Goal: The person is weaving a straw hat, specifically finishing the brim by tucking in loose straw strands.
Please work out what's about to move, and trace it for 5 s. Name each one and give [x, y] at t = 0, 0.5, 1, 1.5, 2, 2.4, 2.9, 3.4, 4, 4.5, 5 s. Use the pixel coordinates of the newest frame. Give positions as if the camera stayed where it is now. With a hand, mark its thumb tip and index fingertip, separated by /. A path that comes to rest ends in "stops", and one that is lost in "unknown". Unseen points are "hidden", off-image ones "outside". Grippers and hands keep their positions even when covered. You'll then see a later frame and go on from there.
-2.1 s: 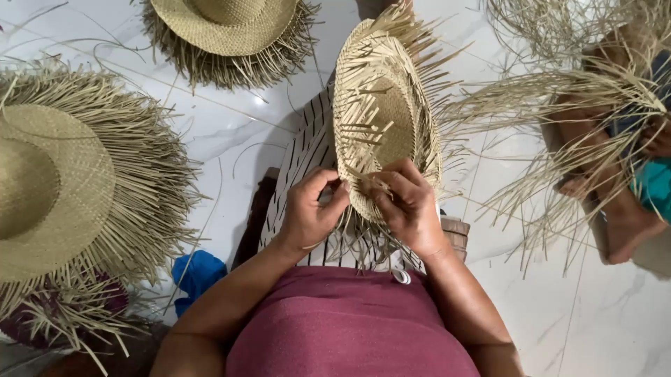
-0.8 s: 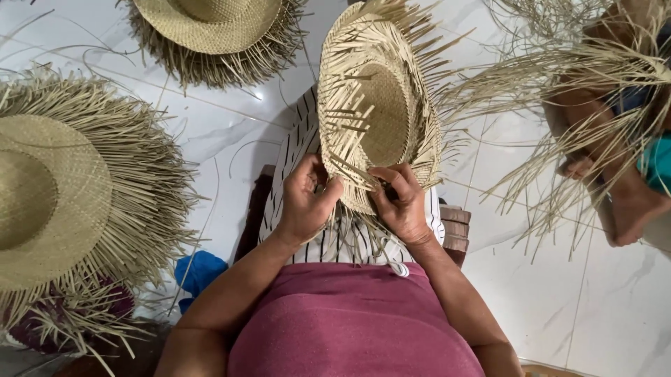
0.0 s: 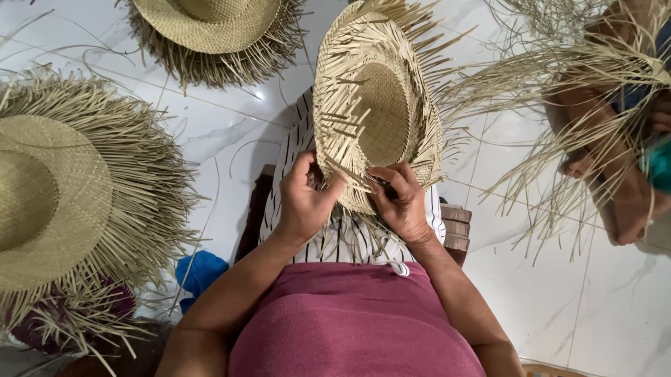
left hand: [346, 173]/[336, 167] [345, 173]/[341, 155] [336, 172]/[330, 168] [312, 151]/[321, 178] [343, 185]/[333, 181] [337, 186]/[333, 178] [339, 185]/[336, 171] [336, 183]/[334, 172] [334, 181]/[334, 169] [350, 180]/[334, 153] [326, 166]/[327, 180]

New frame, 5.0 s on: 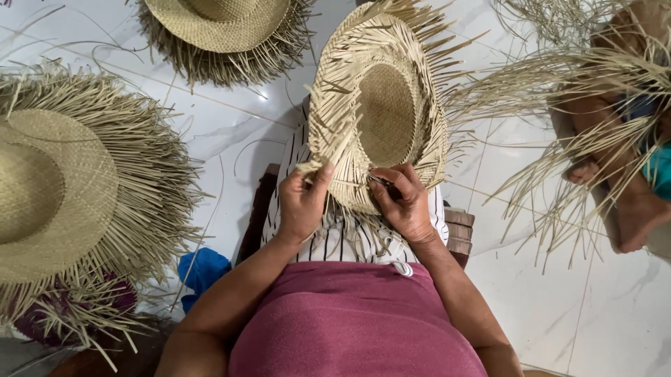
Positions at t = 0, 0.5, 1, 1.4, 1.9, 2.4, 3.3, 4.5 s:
unfinished woven straw hat with loose strands: [380, 109] [379, 108] [383, 111] [391, 114] [390, 112] [387, 111] [385, 110] [393, 116]
left hand: [331, 167]/[331, 181] [317, 139]/[321, 159] [338, 174]/[327, 156] [325, 177]/[333, 165] [337, 169]/[334, 161] [336, 171]/[333, 160] [336, 181]/[339, 175] [337, 186]/[343, 156]
right hand: [371, 184]/[372, 173] [370, 185]/[371, 172] [373, 191]/[377, 175] [373, 200]/[359, 180] [366, 192]/[353, 180] [367, 195]/[352, 180] [364, 196]/[353, 183] [359, 184]/[360, 179]

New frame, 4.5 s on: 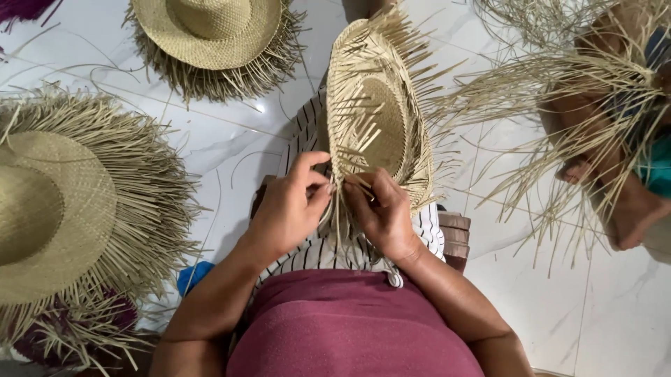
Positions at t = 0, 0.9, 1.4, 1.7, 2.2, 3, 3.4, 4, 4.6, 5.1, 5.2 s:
left hand: [325, 188]/[329, 159] [326, 192]/[333, 188] [321, 175]/[324, 179] [324, 177]/[325, 177] [325, 176]/[326, 174] [323, 180]/[324, 174] [322, 178]/[322, 175] [324, 180]/[322, 177] [331, 181]/[323, 171] [315, 168]/[307, 153] [304, 166]/[305, 165]

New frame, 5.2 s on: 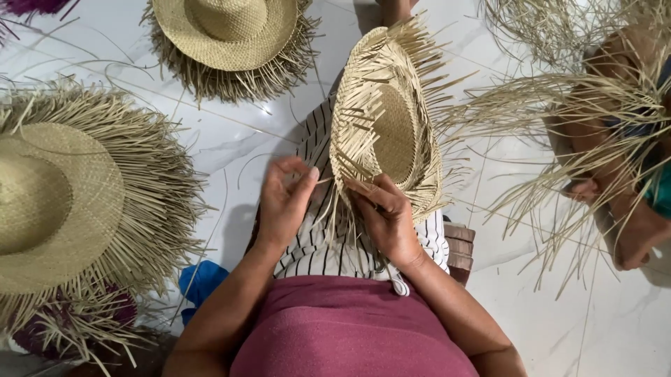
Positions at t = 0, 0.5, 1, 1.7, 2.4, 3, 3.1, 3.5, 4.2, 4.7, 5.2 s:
unfinished woven straw hat with loose strands: [385, 126] [379, 125] [383, 127] [373, 126] [368, 120] [375, 121] [375, 118] [377, 121] [378, 123] [379, 126] [381, 128]
left hand: [313, 172]/[314, 171] [334, 186]/[329, 190] [321, 186]/[326, 175] [332, 182]/[333, 188] [317, 175]/[321, 180] [314, 187]/[322, 172] [312, 189]/[324, 169] [327, 182]/[326, 177] [327, 188]/[335, 180] [328, 193]/[330, 172] [302, 193]/[324, 181]
right hand: [354, 193]/[347, 183] [351, 196]/[341, 183] [354, 194]/[344, 181] [349, 195]/[335, 179] [383, 217]/[360, 196] [351, 206]/[342, 195] [352, 201]/[343, 189] [354, 201]/[342, 192] [354, 205]/[344, 196] [351, 199]/[346, 194] [350, 201]/[347, 196]

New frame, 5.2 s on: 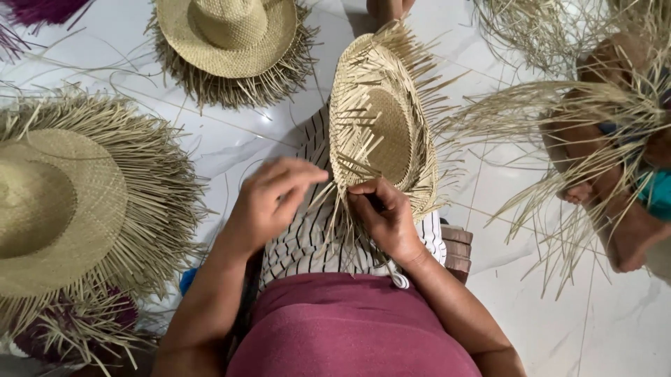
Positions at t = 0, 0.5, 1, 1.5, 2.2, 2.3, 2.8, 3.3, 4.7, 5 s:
left hand: [305, 192]/[326, 180] [332, 201]/[336, 198] [330, 186]/[329, 181] [329, 185]/[329, 181] [329, 186]/[327, 183] [328, 185]/[328, 182] [338, 185]/[326, 171] [342, 183]/[342, 197] [333, 189]/[328, 182] [332, 186]/[330, 182]
right hand: [352, 200]/[349, 195] [352, 199]/[351, 195] [350, 198]/[350, 192] [350, 199]/[350, 193] [349, 200]/[349, 194] [348, 200]/[349, 194] [352, 200]/[348, 192] [351, 198]/[341, 187] [364, 212]/[349, 199] [365, 207]/[349, 195]

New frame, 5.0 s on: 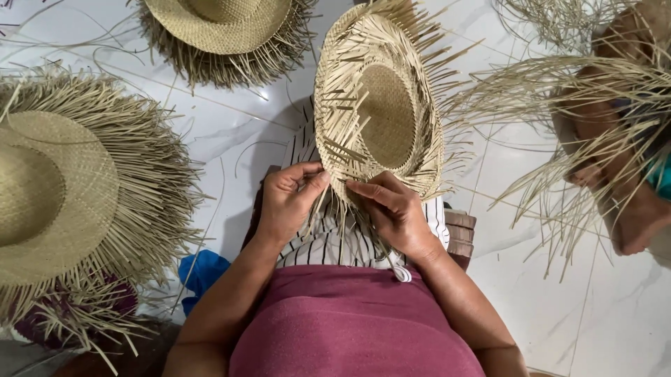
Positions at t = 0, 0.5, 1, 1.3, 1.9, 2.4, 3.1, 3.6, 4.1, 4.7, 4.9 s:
unfinished woven straw hat with loose strands: [379, 109] [376, 112] [381, 113] [380, 113] [392, 113] [395, 116] [385, 111] stops
left hand: [329, 175]/[328, 171] [330, 178]/[328, 177] [327, 182]/[332, 171] [328, 180]/[338, 170] [320, 208]/[337, 161] [333, 171]/[342, 167] [329, 173]/[329, 169] [329, 172]/[328, 165] [329, 173]/[326, 167] [319, 162]/[315, 149] [333, 174]/[328, 195]
right hand: [364, 197]/[347, 185] [361, 197]/[347, 189] [353, 202]/[343, 189] [355, 197]/[345, 188] [359, 187]/[355, 182] [354, 189]/[354, 185] stops

